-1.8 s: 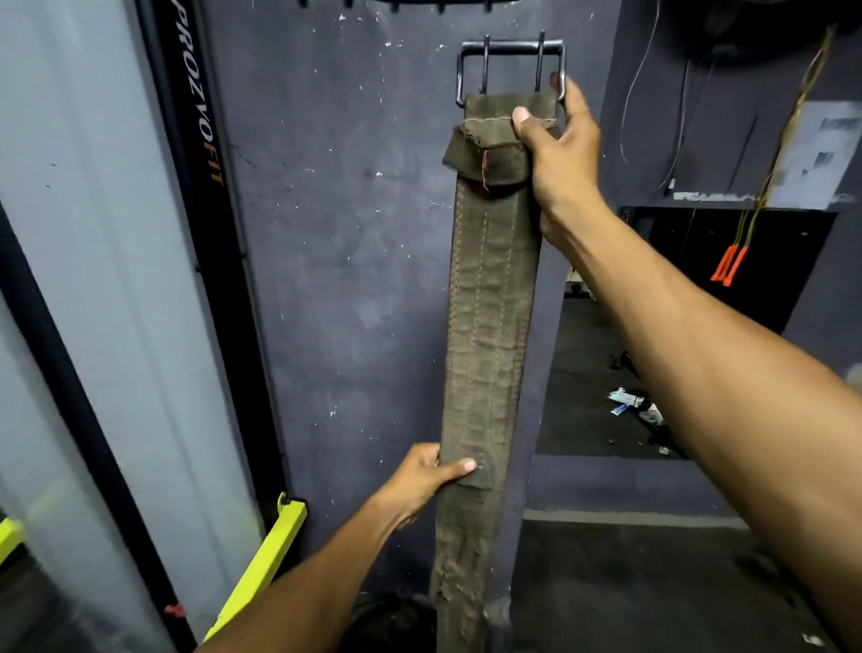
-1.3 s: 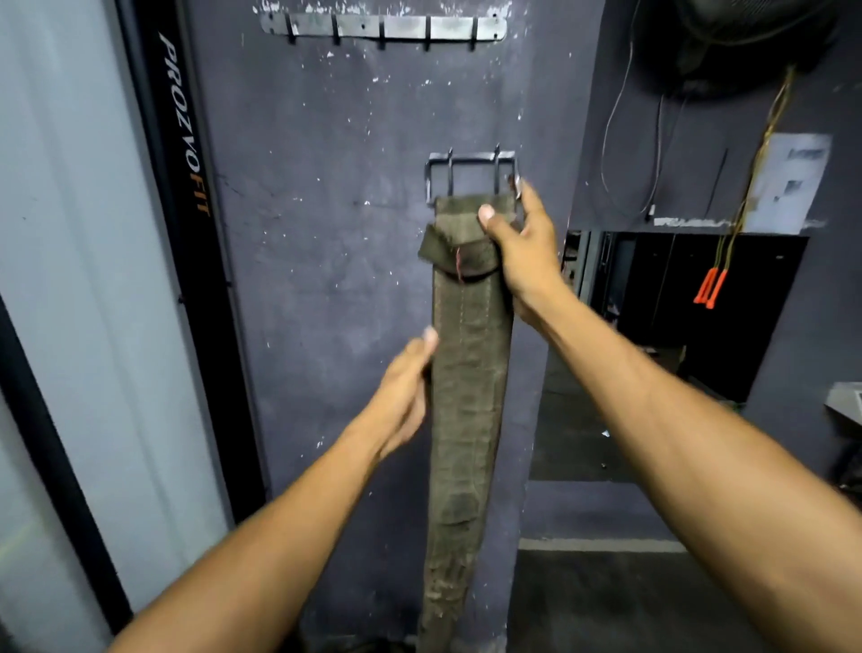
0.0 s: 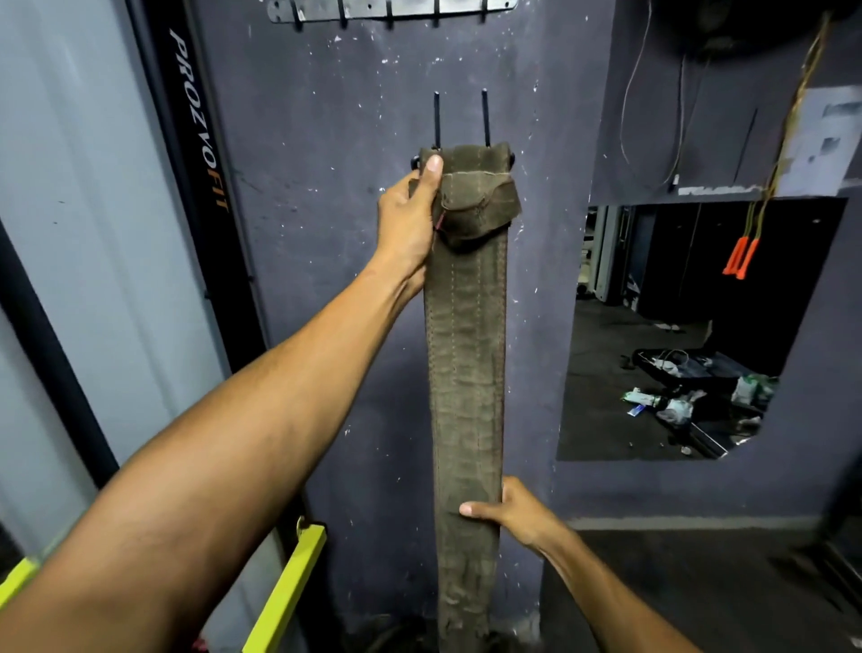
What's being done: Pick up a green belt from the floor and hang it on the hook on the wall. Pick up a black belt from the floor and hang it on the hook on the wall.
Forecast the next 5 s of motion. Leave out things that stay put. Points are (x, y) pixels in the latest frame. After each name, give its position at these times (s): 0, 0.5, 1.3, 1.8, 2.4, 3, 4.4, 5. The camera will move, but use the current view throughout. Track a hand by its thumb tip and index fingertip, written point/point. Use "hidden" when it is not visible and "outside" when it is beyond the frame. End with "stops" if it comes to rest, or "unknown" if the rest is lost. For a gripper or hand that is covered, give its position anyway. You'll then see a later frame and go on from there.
green canvas weightlifting belt: (466, 431) (467, 436) (502, 252) (501, 234) (479, 263) (495, 267) (491, 255) (458, 365)
left hand: (436, 171)/(455, 184) (463, 218)/(477, 228) (483, 42)/(482, 67) (497, 10)/(482, 25) (475, 69)/(481, 96) (486, 184)/(500, 192) (495, 414)/(495, 399) (453, 565)/(449, 548)
right hand: (457, 501)/(457, 483) (497, 266)/(485, 265) (512, 53)/(532, 22) (520, 20)/outside (506, 71)/(517, 55) (504, 175)/(496, 176) (504, 403)/(499, 389) (504, 553)/(513, 544)

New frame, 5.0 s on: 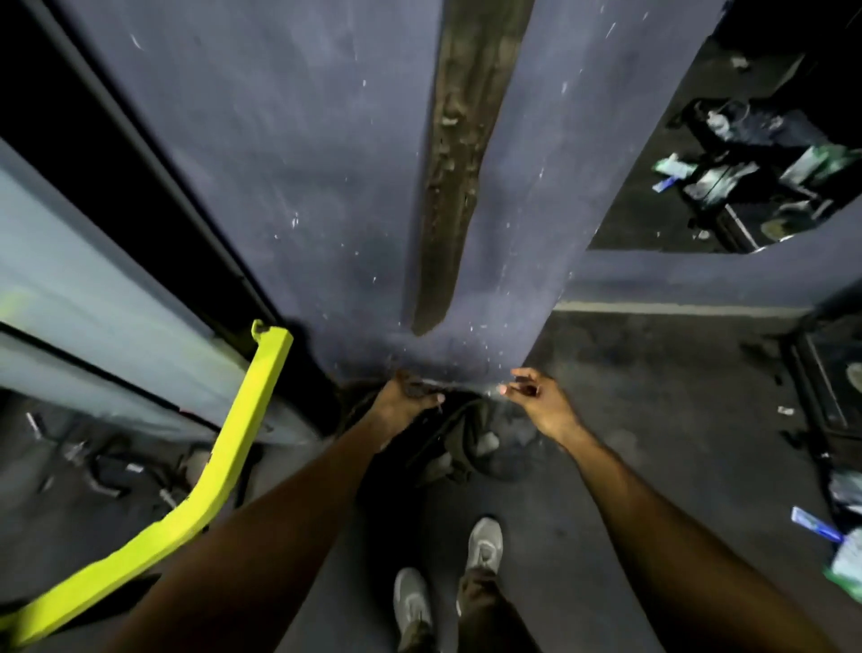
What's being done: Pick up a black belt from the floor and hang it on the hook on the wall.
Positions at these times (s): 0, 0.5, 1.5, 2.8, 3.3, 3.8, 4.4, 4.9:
black leather belt with red logo: hidden (432, 400) (421, 426) (428, 449) (467, 441) (482, 444) (477, 423) (500, 389)
left hand: (435, 407)/(431, 385) (422, 421)/(411, 416) (400, 472)/(381, 470) (423, 417)/(436, 428) (441, 485)/(445, 481) (468, 429)/(469, 426) (464, 377)/(469, 380) (470, 418)/(485, 386)
right hand: (499, 395)/(510, 380) (464, 416)/(470, 411) (436, 480)/(431, 461) (436, 463)/(433, 457) (471, 425)/(470, 424) (520, 419)/(495, 429) (485, 445)/(478, 439) (544, 325)/(506, 351)

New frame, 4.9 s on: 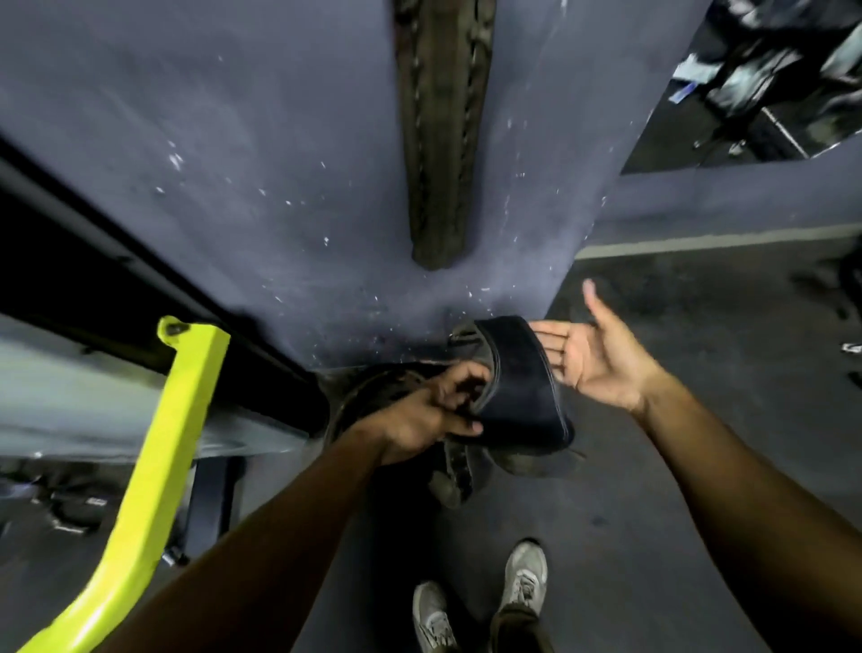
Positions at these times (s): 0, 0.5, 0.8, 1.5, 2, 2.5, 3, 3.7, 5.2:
black leather belt with red logo: (519, 388) (533, 431) (580, 628) hidden hidden hidden hidden hidden hidden
left hand: (478, 436)/(495, 385) (489, 204)/(526, 216) outside unknown
right hand: (576, 282)/(521, 327) (559, 359)/(534, 340) outside/(712, 39) unknown

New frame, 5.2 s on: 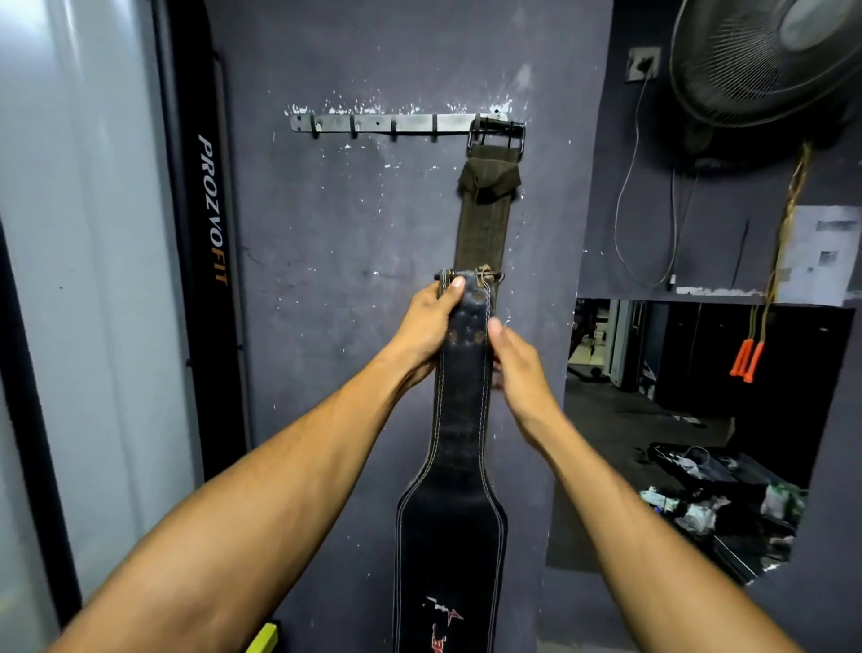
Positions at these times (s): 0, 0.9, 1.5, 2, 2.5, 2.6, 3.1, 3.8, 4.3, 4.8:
black leather belt with red logo: (451, 565) (432, 393) (440, 319) (456, 326) (442, 346) (436, 349) (427, 372) (437, 370) (436, 374) (432, 377)
left hand: (461, 284)/(477, 291) (413, 194)/(424, 206) (430, 120)/(431, 139) (437, 140)/(437, 158) (425, 194)/(436, 208) (424, 199)/(436, 208) (413, 276)/(421, 285) (418, 411)/(419, 393) (411, 484)/(416, 470) (411, 562)/(397, 549)
right hand: (486, 320)/(466, 329) (436, 197)/(454, 171) (446, 123)/(457, 108) (445, 142)/(461, 124) (447, 189)/(444, 188) (442, 193)/(437, 193) (427, 280)/(424, 277) (429, 420)/(430, 406) (424, 462)/(429, 459) (455, 562)/(468, 546)

